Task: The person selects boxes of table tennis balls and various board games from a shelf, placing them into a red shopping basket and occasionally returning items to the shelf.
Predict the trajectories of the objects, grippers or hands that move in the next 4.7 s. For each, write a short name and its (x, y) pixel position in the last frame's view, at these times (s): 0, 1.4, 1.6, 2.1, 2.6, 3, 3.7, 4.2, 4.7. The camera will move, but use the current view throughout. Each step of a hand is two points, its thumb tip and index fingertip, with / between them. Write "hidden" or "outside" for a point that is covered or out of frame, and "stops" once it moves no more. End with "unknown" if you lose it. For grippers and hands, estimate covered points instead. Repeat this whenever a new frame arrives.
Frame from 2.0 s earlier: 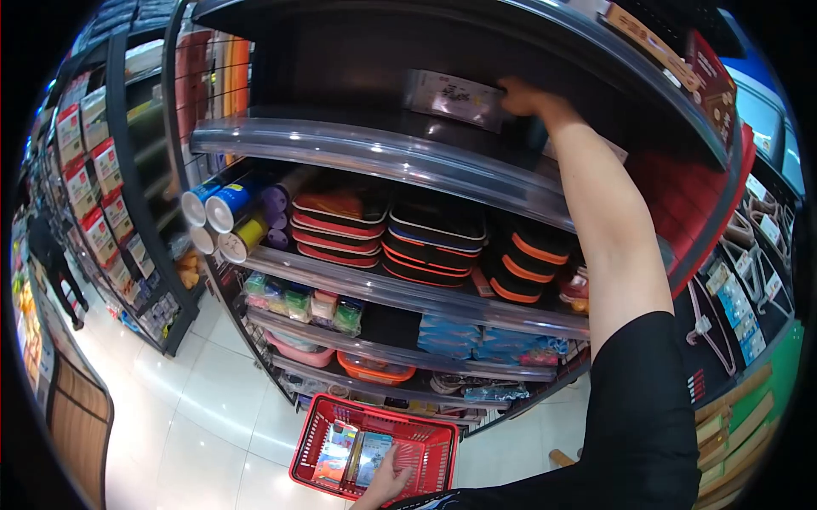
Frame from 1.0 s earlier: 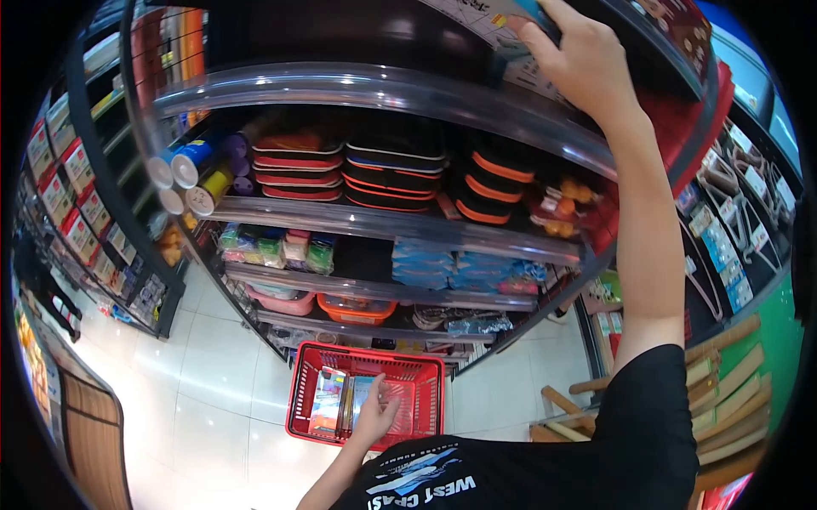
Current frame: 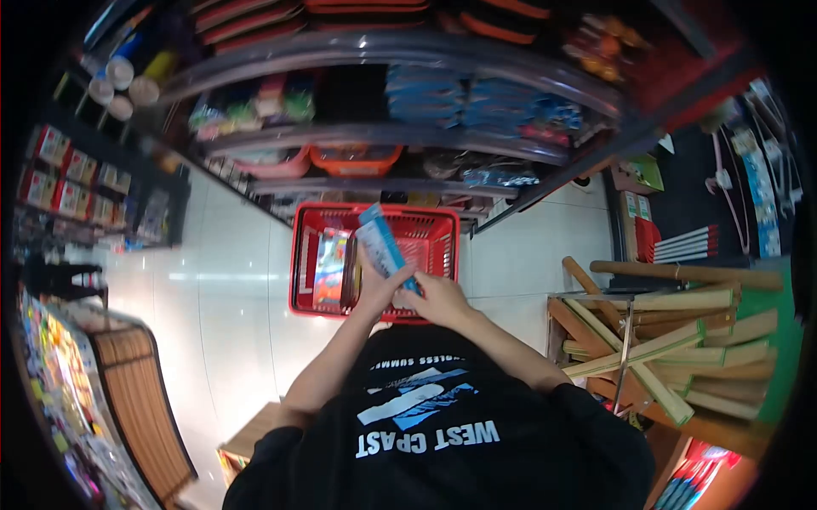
blue and white gomoku game box: (386, 252) (374, 261) stops
blue and white chess box: hidden hidden hidden hidden hidden hidden (489, 190) (418, 268) (412, 264)
left hand: (412, 269)/(364, 240) (398, 291)/(376, 264) (401, 299)/(381, 269) (395, 294)/(374, 265) (412, 300)/(383, 277) (425, 298)/(396, 276) (430, 270)/(417, 241) (436, 283)/(391, 261) (430, 282)/(395, 250)
right hand: (406, 295)/(415, 279) (460, 259)/(459, 255) (487, 201)/(483, 194) unknown

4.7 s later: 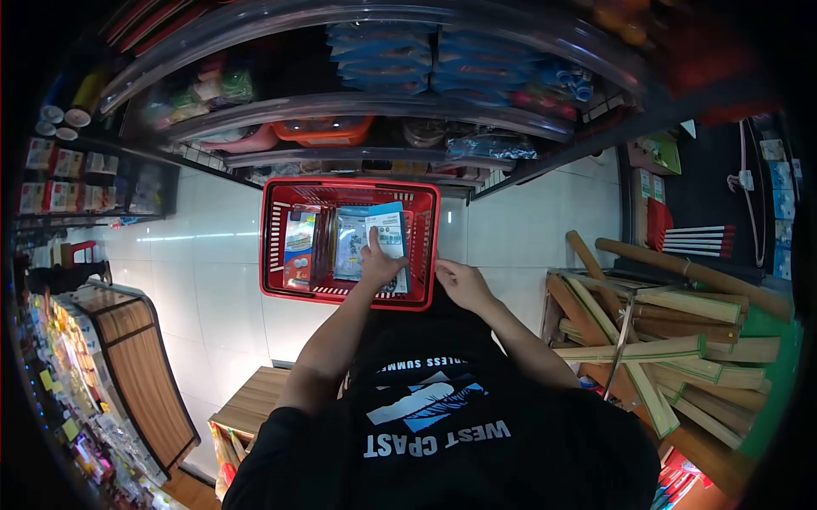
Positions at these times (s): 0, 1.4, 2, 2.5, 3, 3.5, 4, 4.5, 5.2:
blue and white chess box: hidden hidden hidden hidden hidden (365, 245) (379, 244) (392, 236) (395, 242)
left hand: (406, 263)/(369, 226) (399, 274)/(377, 242) (388, 279)/(360, 254) (392, 280)/(365, 255) (387, 262)/(368, 228) (378, 272)/(345, 241) (396, 267)/(355, 236) (409, 261)/(379, 229) (402, 266)/(382, 241)
right hand: (439, 273)/(436, 262) (688, 5)/outside unknown

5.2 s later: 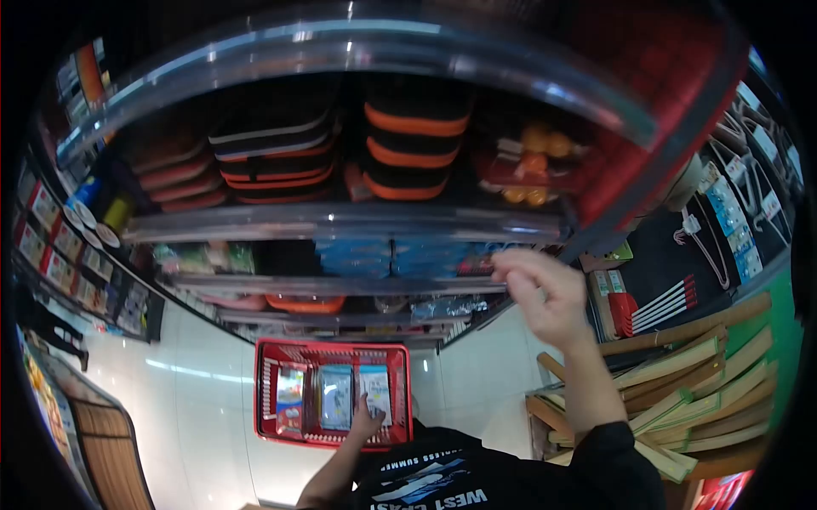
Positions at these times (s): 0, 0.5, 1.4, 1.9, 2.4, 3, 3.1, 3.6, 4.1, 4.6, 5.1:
blue and white chess box: hidden outside outside (414, 327) (361, 406) (366, 397) (370, 395) stops
left hand: (384, 414)/(363, 394) (373, 421)/(353, 401) (374, 426)/(349, 406) (358, 413)/(344, 388) (377, 426)/(340, 401) (383, 412)/(345, 386) (386, 411)/(349, 385) (389, 404)/(357, 382) (380, 424)/(362, 401) (365, 440)/(348, 415) (301, 473)/(283, 453)
right hand: (514, 275)/(507, 264) outside outside (486, 405)/(493, 364) (376, 427)/(387, 419) (414, 420)/(414, 414) (425, 418)/(422, 414) (457, 423)/(457, 421) (439, 410)/(437, 409) (431, 420)/(432, 418) (349, 446)/(353, 442)

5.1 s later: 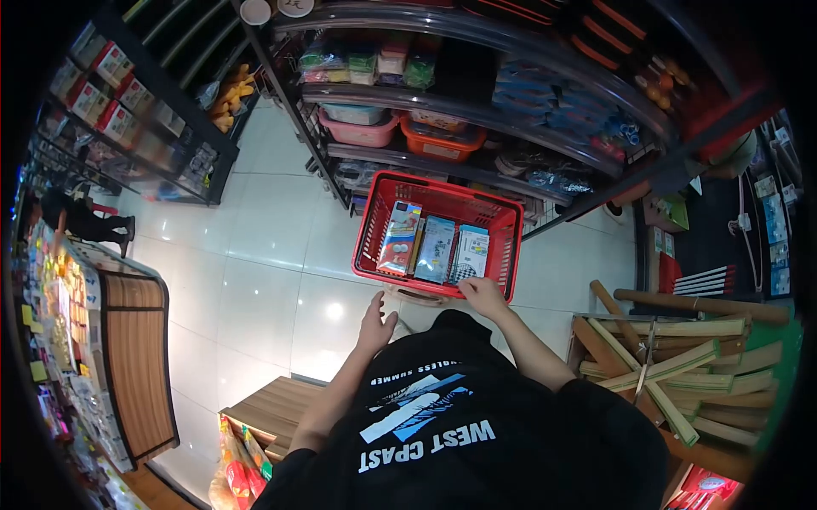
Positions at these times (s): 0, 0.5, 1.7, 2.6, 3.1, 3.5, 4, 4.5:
red table tennis ball box: (400, 238) (400, 238) (408, 227) (410, 169) hidden outside outside outside
left hand: (397, 316)/(381, 291) (362, 326)/(346, 307) (277, 271)/(275, 254) (292, 194)/(299, 174) (261, 141)/(270, 121) (264, 136)/(267, 117) (274, 150)/(276, 141) (283, 179)/(286, 178)
right hand: (462, 285)/(463, 284) (414, 265)/(426, 256) (384, 246)/(426, 239) (383, 194)/(434, 182) unknown

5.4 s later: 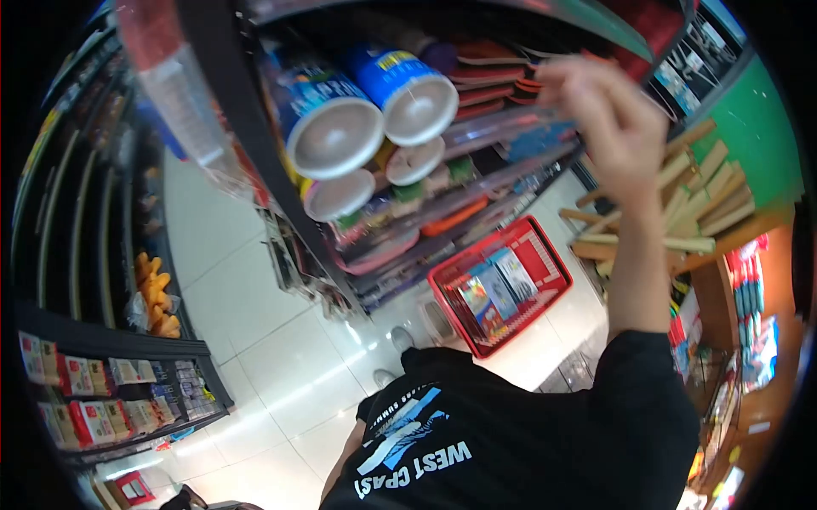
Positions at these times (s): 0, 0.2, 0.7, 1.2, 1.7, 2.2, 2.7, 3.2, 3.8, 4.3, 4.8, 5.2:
red table tennis ball box: (479, 303) (479, 303) (479, 300) (477, 295) (511, 275) (539, 220) outside outside outside stops
right hand: (571, 86)/(554, 75) (517, 252)/(511, 249) (484, 322)/(500, 301) (476, 323)/(495, 294) (531, 305)/(530, 256) (588, 293)/(630, 182) unknown

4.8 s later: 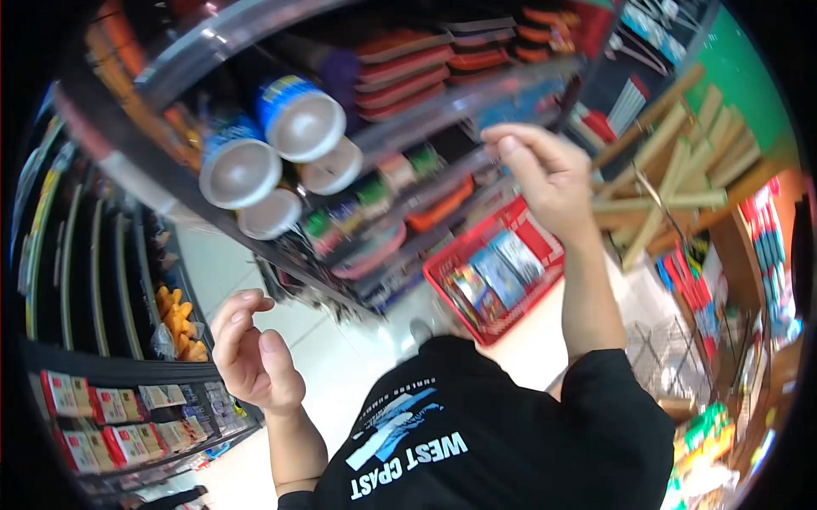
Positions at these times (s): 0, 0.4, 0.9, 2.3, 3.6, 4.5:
red table tennis ball box: (476, 293) (476, 293) (470, 289) outside outside hidden
left hand: (264, 338)/(241, 311) (370, 345)/(366, 334) (402, 369)/(396, 360) (328, 313)/(311, 292) (325, 289)/(285, 269) (370, 354)/(351, 333)
right hand: (507, 145)/(494, 136) (493, 299)/(500, 292) (470, 318)/(488, 285) unknown

